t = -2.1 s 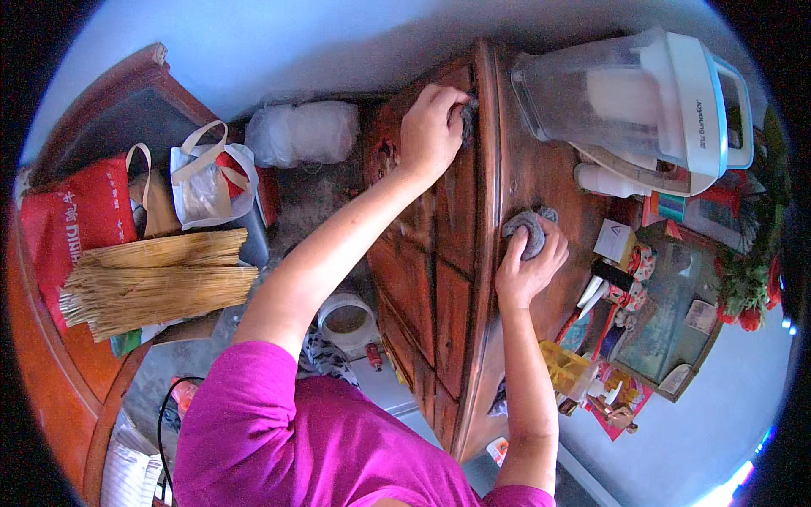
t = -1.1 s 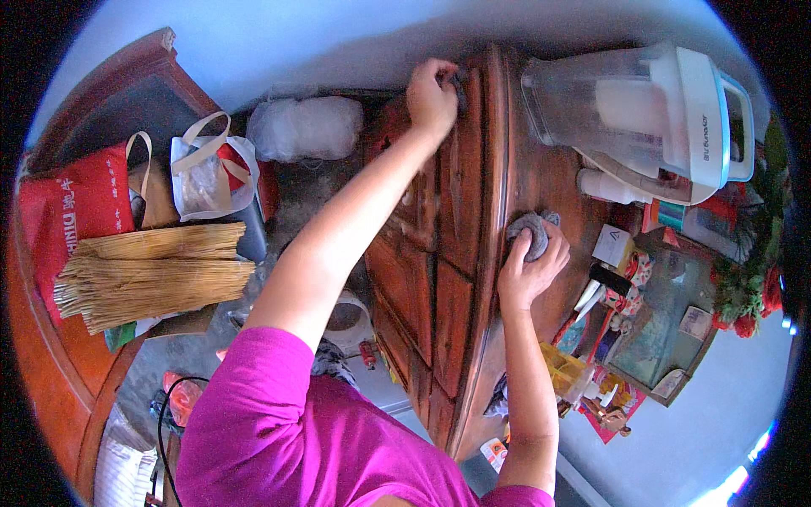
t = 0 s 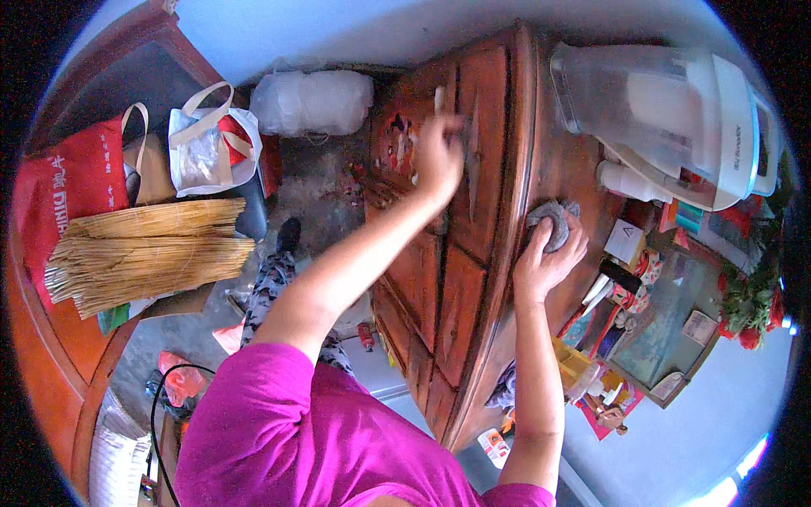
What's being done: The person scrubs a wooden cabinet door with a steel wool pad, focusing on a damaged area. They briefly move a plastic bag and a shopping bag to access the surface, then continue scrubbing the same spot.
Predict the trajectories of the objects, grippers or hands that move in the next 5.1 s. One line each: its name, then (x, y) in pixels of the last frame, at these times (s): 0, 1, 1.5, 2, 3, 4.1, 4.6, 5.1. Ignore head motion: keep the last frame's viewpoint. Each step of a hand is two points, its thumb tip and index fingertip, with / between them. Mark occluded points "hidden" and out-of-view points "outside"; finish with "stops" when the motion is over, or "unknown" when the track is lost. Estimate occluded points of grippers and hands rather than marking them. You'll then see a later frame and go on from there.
steel wool pad: (461, 133) (452, 209) (463, 214) (480, 247) (451, 216) (587, 243) stops
gray cleaning cloth: (551, 223) (553, 216) (552, 215) (554, 213) (576, 219) (537, 155) (464, 81) (455, 220)
wooden cabinet drawer: (479, 152) (479, 152) (479, 152) (479, 152) (479, 152) (471, 121) (468, 143) (465, 139)
left hand: (452, 139)/(455, 126) (444, 208)/(443, 195) (453, 217)/(455, 205) (468, 247)/(471, 242) (455, 200)/(473, 192) (469, 150)/(458, 148) (468, 154)/(465, 143) (456, 152)/(452, 140)
right hand: (545, 219)/(562, 213) (547, 213)/(566, 207) (547, 210)/(567, 205) (546, 210)/(567, 206) (591, 224)/(584, 211) (532, 167)/(561, 155) (475, 91)/(492, 65) (463, 249)/(479, 216)

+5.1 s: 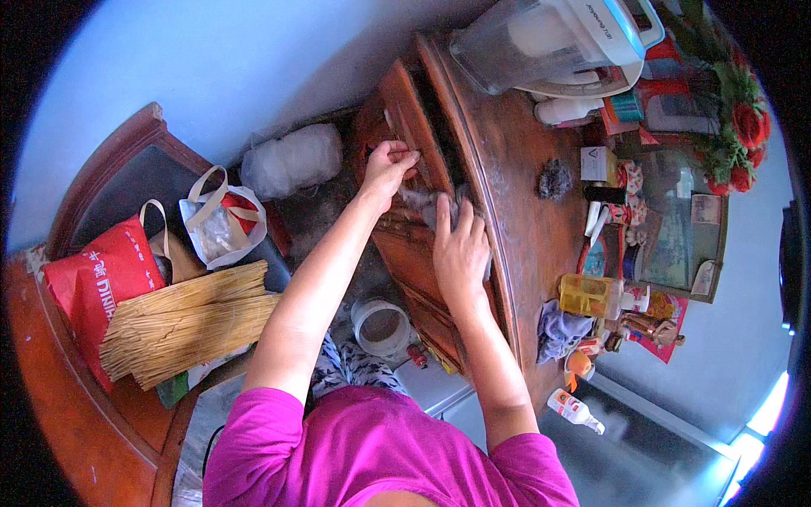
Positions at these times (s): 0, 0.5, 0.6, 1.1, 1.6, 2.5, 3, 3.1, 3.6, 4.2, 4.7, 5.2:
gray cleaning cloth: (433, 207) (412, 303) (420, 285) (394, 177) (457, 186) (395, 124) (378, 96) (398, 129) (406, 61) (398, 110) (376, 94) (367, 114)
left hand: (415, 156)/(409, 148) (430, 149)/(418, 144) (429, 147)/(417, 142) (372, 144)/(391, 146) (470, 206)/(456, 186) (404, 137)/(393, 129) (390, 111)/(382, 105) (406, 148)/(397, 136) (409, 71)/(399, 69) (418, 115)/(395, 106) (376, 100)/(369, 95) (367, 124)/(363, 112)
right hand: (450, 227)/(450, 196) (434, 316)/(431, 289) (439, 307)/(440, 281) (484, 194)/(494, 167) (492, 184)/(508, 157) (490, 184)/(507, 156) (487, 182)/(506, 155) (488, 183)/(508, 157) (487, 180)/(506, 154) (493, 185)/(511, 159) (488, 181)/(506, 155) (498, 194)/(521, 168)

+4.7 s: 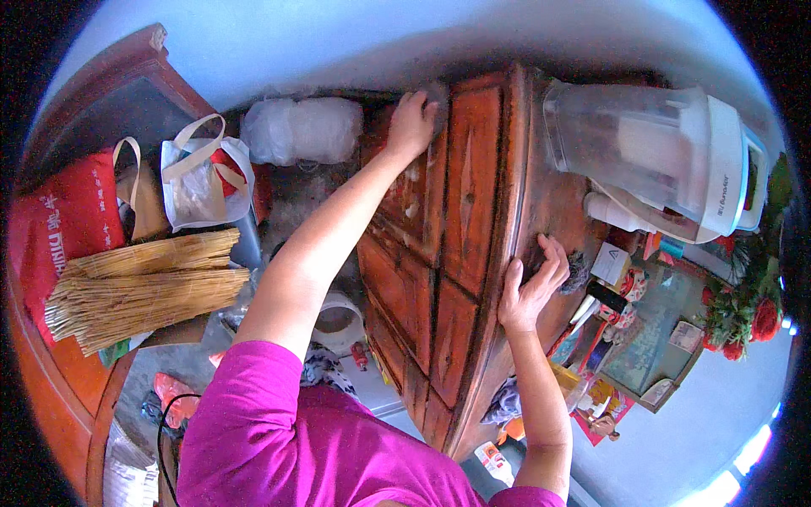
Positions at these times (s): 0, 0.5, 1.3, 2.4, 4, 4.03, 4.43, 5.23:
steel wool pad: (575, 271) (575, 271) (575, 271) (575, 271) (387, 176) (392, 172) (441, 168) (441, 250)
gray cleaning cloth: (433, 101) (409, 111) (388, 110) (384, 161) (521, 294) stops
left hand: (431, 107)/(426, 98) (405, 121)/(405, 107) (390, 119)/(390, 115) (375, 148)/(377, 140) (377, 178)/(368, 158) (385, 170)/(376, 150) (440, 183)/(442, 174) (433, 249)/(441, 238)
right hand: (515, 258)/(544, 238) (519, 276)/(551, 256) (518, 276)/(551, 253) (515, 262)/(547, 243) (510, 295)/(539, 273) (510, 296)/(539, 274) (508, 303)/(540, 279) (509, 307)/(541, 283)

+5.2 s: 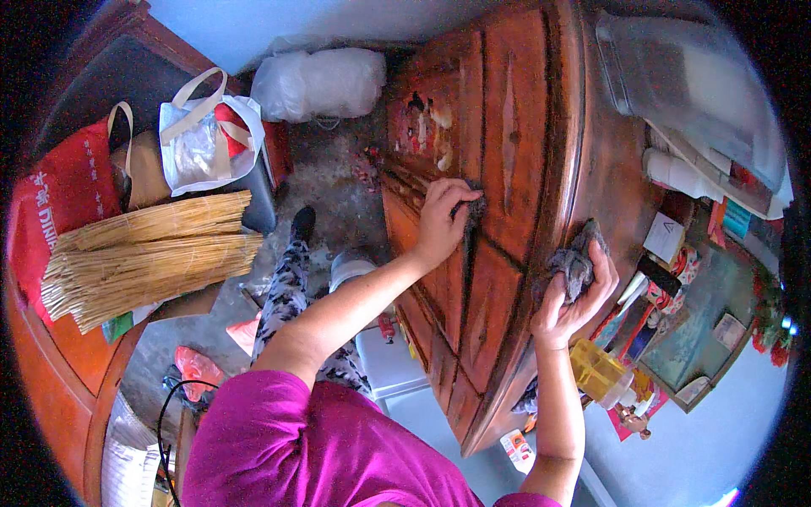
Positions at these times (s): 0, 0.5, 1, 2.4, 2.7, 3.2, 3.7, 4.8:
steel wool pad: (474, 205) (469, 131) (467, 44) (475, 92) (423, 66) (428, 73) (457, 79) (435, 80)
gray cleaning cloth: (573, 265) (569, 267) (570, 266) (573, 279) (576, 278) (575, 279) (575, 284) (572, 276)
left hand: (464, 204)/(474, 191) (467, 128)/(470, 116) (468, 49)/(468, 38) (467, 92)/(470, 79) (422, 63)/(423, 55) (429, 67)/(432, 56) (445, 71)/(449, 60) (452, 58)/(447, 64)
right hand: (558, 274)/(596, 245) (557, 274)/(596, 244) (558, 274)/(597, 245) (560, 295)/(600, 264) (559, 292)/(600, 261) (561, 295)/(602, 266) (560, 300)/(601, 271) (559, 291)/(598, 260)

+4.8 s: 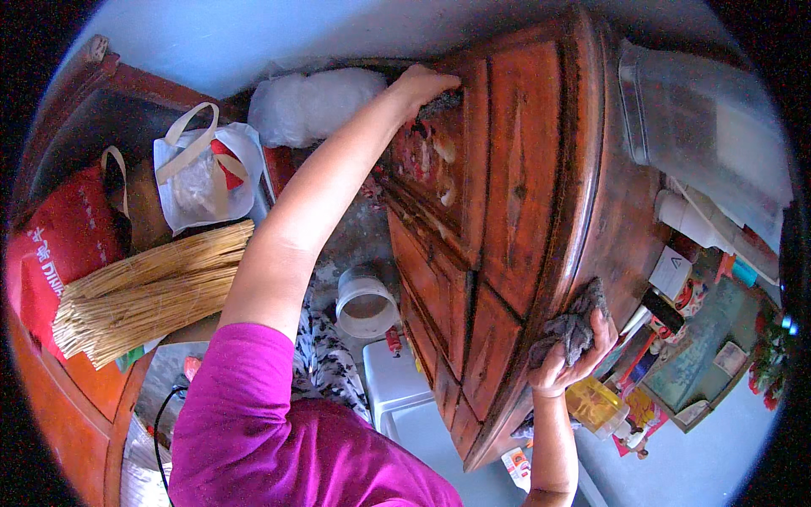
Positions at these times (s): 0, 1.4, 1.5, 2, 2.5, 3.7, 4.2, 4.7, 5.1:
steel wool pad: (440, 105) (442, 107) (427, 104) (455, 101) (450, 115) (447, 123) (449, 133) (451, 130) (455, 112)
left hand: (458, 82)/(452, 88) (445, 98)/(444, 87) (433, 95)/(431, 84) (454, 98)/(454, 86) (447, 113)/(438, 103) (446, 135)/(445, 118) (448, 141)/(450, 123) (449, 143)/(454, 127) (447, 121)/(451, 106)

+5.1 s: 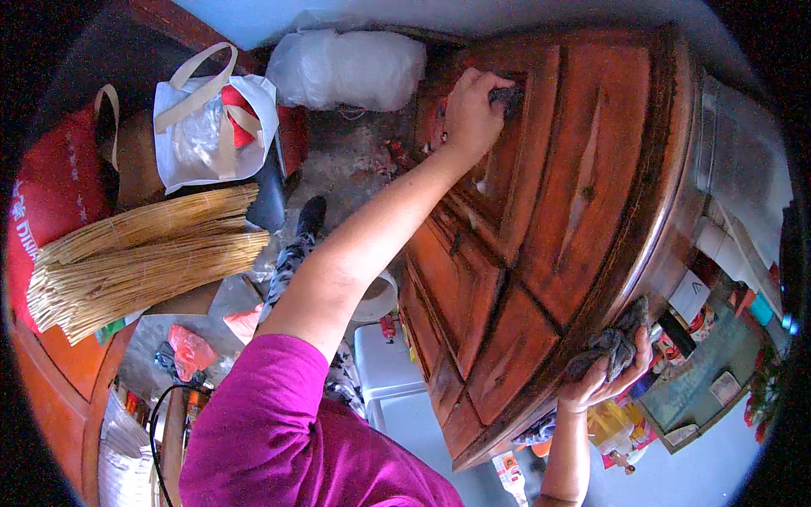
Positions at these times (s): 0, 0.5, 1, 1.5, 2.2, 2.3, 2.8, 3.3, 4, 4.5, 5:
steel wool pad: (507, 99) (498, 126) (504, 125) (509, 105) (487, 137) (478, 131) (466, 108) (469, 197) (461, 195) (439, 199) (461, 217)
gray cleaning cloth: (612, 347) (611, 351) (610, 355) (614, 354) (611, 356) (612, 354) (611, 360) (611, 364) (614, 359) (615, 355) (615, 353)
left hand: (495, 106)/(504, 91) (487, 136)/(497, 120) (497, 132)/(501, 118) (504, 119)/(511, 104) (487, 138)/(488, 125) (481, 134)/(483, 120) (466, 116)/(466, 101) (464, 200)/(469, 187) (455, 199)/(466, 187) (437, 201)/(437, 190) (458, 222)/(465, 211)
right hand: (602, 359)/(642, 331) (603, 364)/(642, 336) (603, 366)/(645, 337) (606, 371)/(647, 340) (606, 367)/(645, 339) (604, 369)/(644, 341) (602, 377)/(646, 347) (604, 380)/(647, 352) (607, 373)/(648, 345) (610, 370)/(647, 340) (611, 361)/(650, 335)

